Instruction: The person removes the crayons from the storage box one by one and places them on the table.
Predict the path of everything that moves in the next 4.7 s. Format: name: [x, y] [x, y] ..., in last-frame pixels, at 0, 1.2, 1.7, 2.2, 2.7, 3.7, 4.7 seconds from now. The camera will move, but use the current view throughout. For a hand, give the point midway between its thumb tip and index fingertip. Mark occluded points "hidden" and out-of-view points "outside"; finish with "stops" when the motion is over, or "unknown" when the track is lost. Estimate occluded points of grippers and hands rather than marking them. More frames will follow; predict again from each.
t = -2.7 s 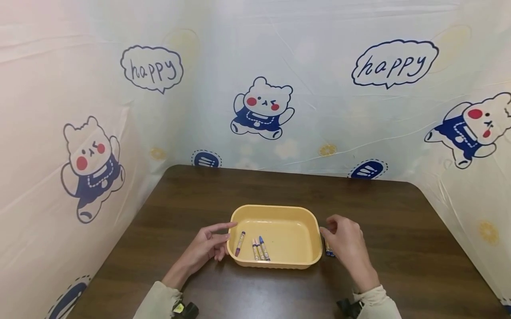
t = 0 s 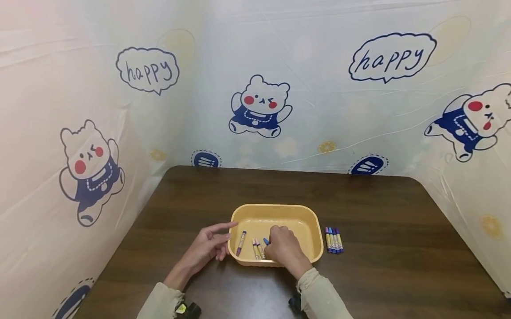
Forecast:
blue crayon: [267, 244] [281, 225] [291, 225] [304, 227] [320, 227] [343, 235] [343, 240]
right hand: [262, 250] [274, 227] [283, 225] [297, 228] [313, 228] [336, 234] [338, 239]

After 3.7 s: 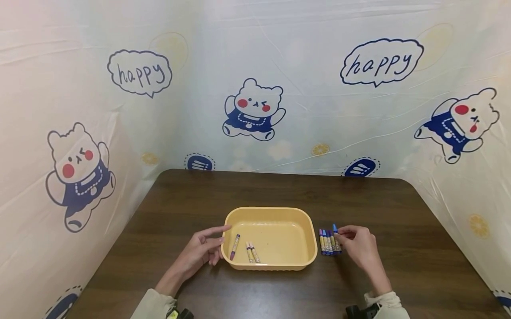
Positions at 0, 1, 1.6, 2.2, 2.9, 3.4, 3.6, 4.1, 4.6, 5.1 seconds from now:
pale pink crayon: [254, 253] [254, 253] [254, 253] [254, 253] [254, 253] [254, 253] [253, 253] [256, 249] [259, 246] [277, 228]
right hand: [330, 236] [332, 241] [331, 234] [298, 217] [266, 223] [251, 247] [251, 256] [254, 253] [254, 247] [268, 230]

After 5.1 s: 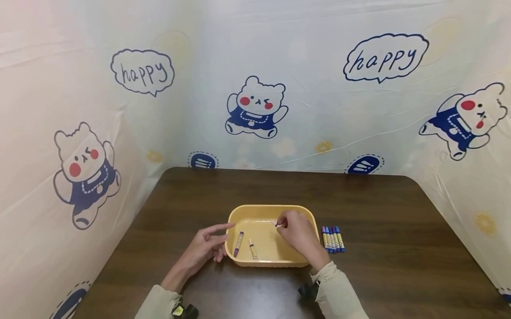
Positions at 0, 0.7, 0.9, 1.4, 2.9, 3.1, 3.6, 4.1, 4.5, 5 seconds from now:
pale pink crayon: [279, 225] [286, 218] [296, 221] [315, 226] [346, 235] [345, 236] [344, 239] stops
right hand: [271, 228] [280, 222] [288, 222] [308, 228] [339, 234] [338, 234] [338, 237] [339, 239] [338, 239] [333, 233]

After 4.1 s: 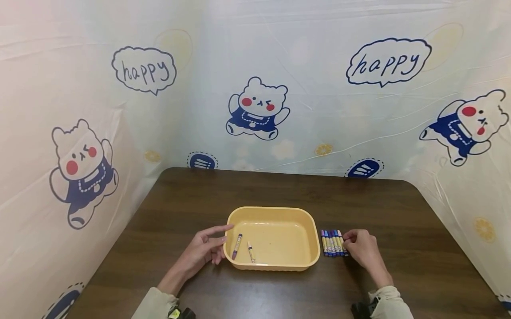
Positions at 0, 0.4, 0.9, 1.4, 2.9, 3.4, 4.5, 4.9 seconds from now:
cream crayon: [252, 252] [252, 252] [252, 252] hidden [251, 253] [256, 242] [275, 211] [290, 218]
right hand: [339, 243] [338, 243] [334, 236] [297, 231] [251, 260] [251, 247] [267, 215] [282, 221]

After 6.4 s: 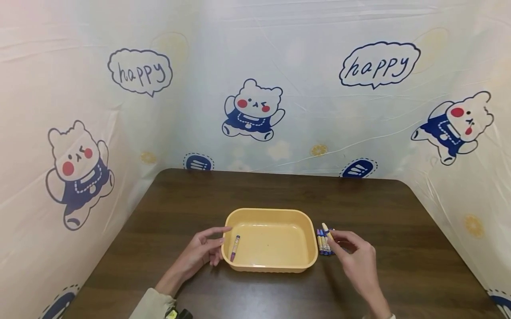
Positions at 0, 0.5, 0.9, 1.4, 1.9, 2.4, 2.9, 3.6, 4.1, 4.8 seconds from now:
cream crayon: [328, 234] [341, 230] [343, 232] [341, 235] [340, 239] stops
right hand: [321, 237] [334, 235] [336, 236] [334, 238] [335, 240] [335, 239] [336, 239] [313, 228] [265, 232] [230, 250]

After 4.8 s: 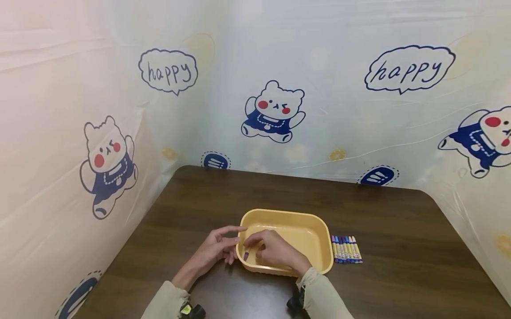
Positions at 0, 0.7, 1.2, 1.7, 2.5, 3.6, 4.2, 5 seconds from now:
purple crayon: [247, 253] [260, 246] [264, 237] [276, 236] [291, 238] [309, 240] [327, 240] [363, 238]
right hand: [245, 250] [255, 247] [258, 240] [269, 240] [284, 242] [302, 244] [321, 243] [356, 237]

